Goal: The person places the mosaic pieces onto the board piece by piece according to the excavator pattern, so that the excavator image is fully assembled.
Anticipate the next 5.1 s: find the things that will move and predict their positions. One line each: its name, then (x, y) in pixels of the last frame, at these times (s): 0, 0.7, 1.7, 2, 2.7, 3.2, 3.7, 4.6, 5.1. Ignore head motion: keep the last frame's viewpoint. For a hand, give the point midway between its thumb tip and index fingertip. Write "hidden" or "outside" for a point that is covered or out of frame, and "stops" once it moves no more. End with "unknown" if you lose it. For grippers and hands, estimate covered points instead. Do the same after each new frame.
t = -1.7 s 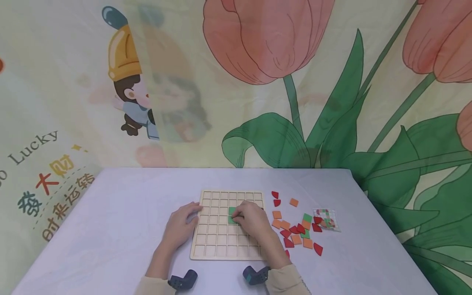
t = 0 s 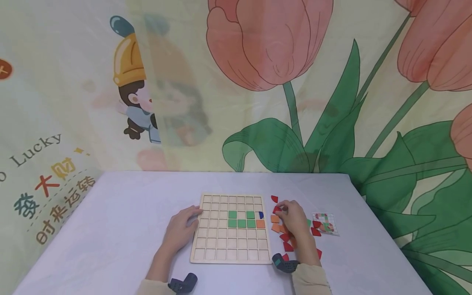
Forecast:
red quarter-circle tile: (277, 209) (279, 203) (241, 212) stops
red quarter-circle tile: (275, 198) (275, 198) (275, 198) (275, 198) (275, 198) (275, 198) (275, 198) (276, 206) (278, 208)
right hand: (276, 210) (277, 205) (242, 209) (241, 212) (242, 214) (264, 207) (281, 203) (272, 207) (273, 210)

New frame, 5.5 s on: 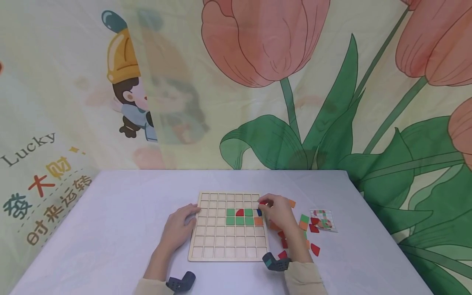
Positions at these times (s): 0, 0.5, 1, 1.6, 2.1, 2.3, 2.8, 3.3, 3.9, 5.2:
red quarter-circle tile: (264, 202) (234, 224) (230, 231) stops
orange square tile: (274, 217) (274, 217) (274, 217) (274, 217) (274, 217) (274, 217) (274, 217) (273, 217) (270, 216) (240, 230)
right hand: (257, 204) (233, 223) (229, 230) (232, 229) (285, 211) (302, 215) (293, 213) (274, 218) (268, 216) (244, 223)

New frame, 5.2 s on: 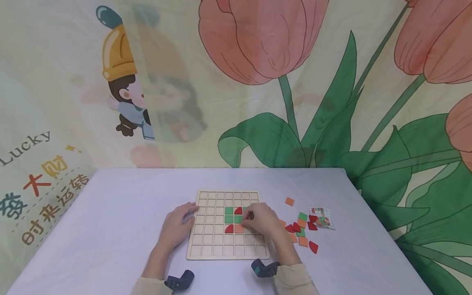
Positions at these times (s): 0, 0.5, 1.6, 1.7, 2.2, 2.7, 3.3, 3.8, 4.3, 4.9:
orange square tile: (290, 201) (290, 201) (290, 201) (290, 201) (289, 202) (290, 203) (250, 226) stops
right hand: (243, 222) (258, 209) (263, 206) (271, 201) (287, 202) (284, 203) (248, 225) (246, 228) (253, 224) (272, 224)

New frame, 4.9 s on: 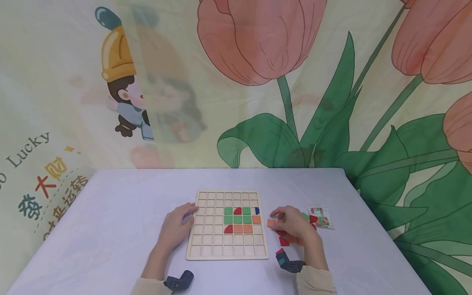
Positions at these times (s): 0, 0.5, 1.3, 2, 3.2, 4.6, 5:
red quarter-circle tile: (280, 232) (274, 221) (276, 219) (257, 228) stops
red quarter-circle tile: hidden hidden hidden hidden (295, 226) (259, 238) (257, 239)
right hand: (271, 224) (273, 222) (273, 221) (255, 228) (294, 227) (258, 237) (258, 238)

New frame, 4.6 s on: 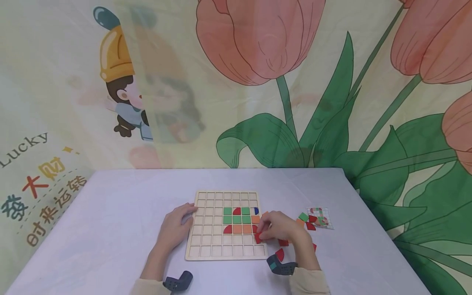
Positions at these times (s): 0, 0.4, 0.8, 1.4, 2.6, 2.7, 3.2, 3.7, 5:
orange square tile: (267, 216) (267, 216) (267, 216) (267, 216) (263, 217) (255, 224) (247, 237) stops
right hand: (257, 237) (257, 238) (255, 238) (275, 216) (259, 219) (255, 223) (247, 236) (246, 239) (276, 216)

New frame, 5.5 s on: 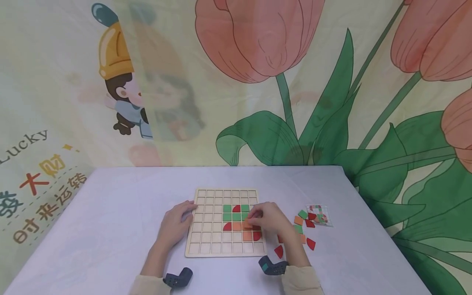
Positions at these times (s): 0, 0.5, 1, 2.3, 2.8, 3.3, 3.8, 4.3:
orange square tile: (247, 223) (237, 236) stops
red quarter-circle tile: (288, 226) (288, 226) (288, 226) (286, 226) (282, 220) (279, 220) (275, 212) (232, 223)
right hand: (247, 222) (236, 235) (237, 235) (284, 227) (280, 222) (276, 222) (269, 216) (231, 223)

